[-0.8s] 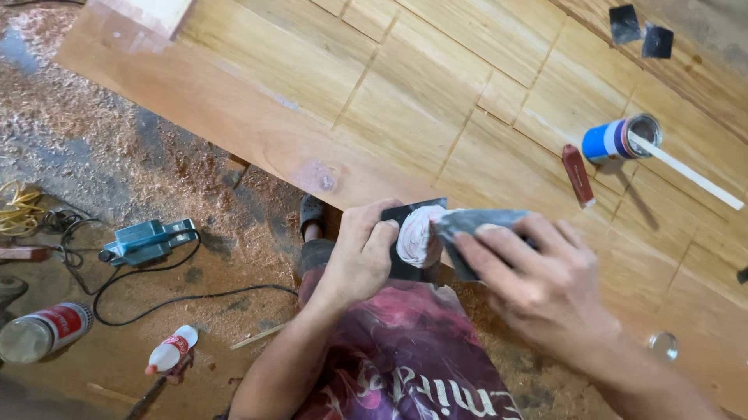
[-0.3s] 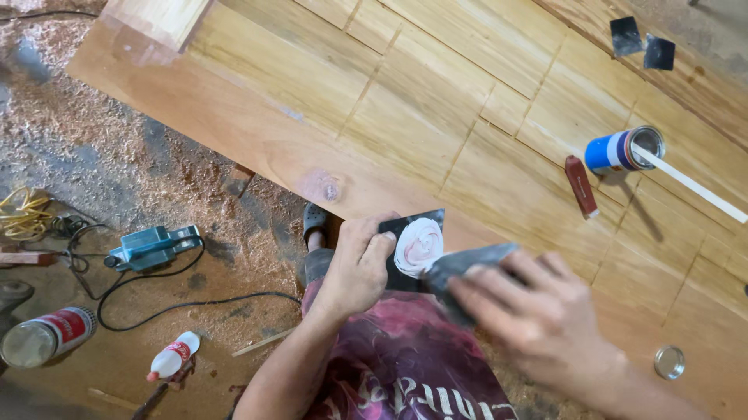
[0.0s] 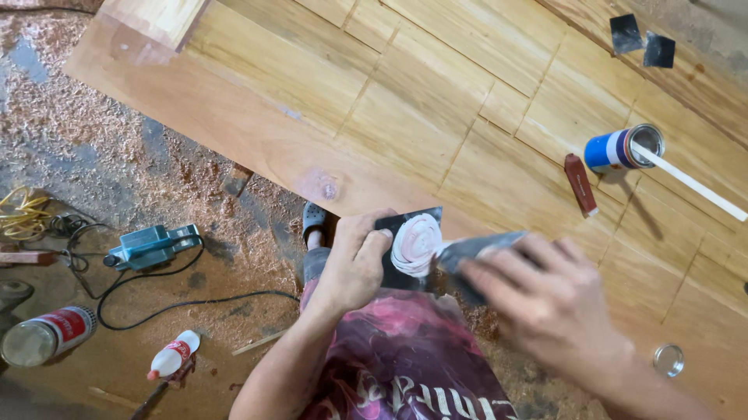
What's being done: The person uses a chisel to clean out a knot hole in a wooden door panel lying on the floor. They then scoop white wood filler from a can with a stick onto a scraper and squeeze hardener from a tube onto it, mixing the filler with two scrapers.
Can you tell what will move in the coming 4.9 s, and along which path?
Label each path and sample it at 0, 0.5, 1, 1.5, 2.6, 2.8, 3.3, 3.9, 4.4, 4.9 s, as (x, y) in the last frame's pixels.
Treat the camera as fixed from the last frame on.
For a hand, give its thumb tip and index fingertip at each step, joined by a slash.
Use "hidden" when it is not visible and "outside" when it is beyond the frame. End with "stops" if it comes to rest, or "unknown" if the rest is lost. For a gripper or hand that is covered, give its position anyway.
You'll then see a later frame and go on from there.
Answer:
black scraper with a mound of filler: (408, 247) (400, 241) (394, 236) (393, 229) (405, 237) (404, 230) (411, 223) (421, 228) (419, 232) (421, 257)
black scraper with a smeared edge: (477, 261) (469, 286) (482, 247) (469, 279) (497, 250) (484, 258) (464, 286) (493, 272) (476, 315) (542, 271)
left hand: (386, 235)/(397, 219) (369, 226)/(377, 208) (363, 207)/(405, 198) (368, 201)/(405, 192) (371, 216)/(403, 201) (373, 216)/(375, 196) (383, 212)/(396, 200) (389, 216)/(397, 198) (385, 225)/(397, 203) (393, 230)/(417, 222)
right hand: (483, 300)/(456, 262) (486, 323)/(462, 286) (488, 264)/(486, 246) (460, 321)/(460, 288) (509, 261)/(524, 243) (498, 269)/(515, 251) (476, 295)/(492, 275) (510, 288)/(533, 268) (490, 324)/(505, 305) (553, 258)/(574, 229)

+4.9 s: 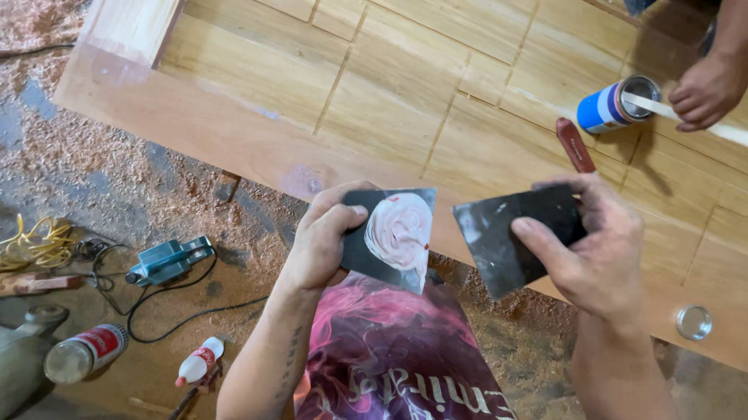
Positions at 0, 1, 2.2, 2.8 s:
black scraper with a mound of filler: (390, 237) (397, 232) (404, 256) (405, 264)
black scraper with a smeared edge: (514, 238) (483, 262) (452, 288) (485, 265)
left hand: (358, 213)/(383, 203) (376, 226)/(383, 220) (380, 259)/(391, 249) (383, 259)/(390, 245)
right hand: (523, 223)/(543, 190) (476, 262)/(490, 217) (490, 326)/(450, 280) (517, 307)/(486, 259)

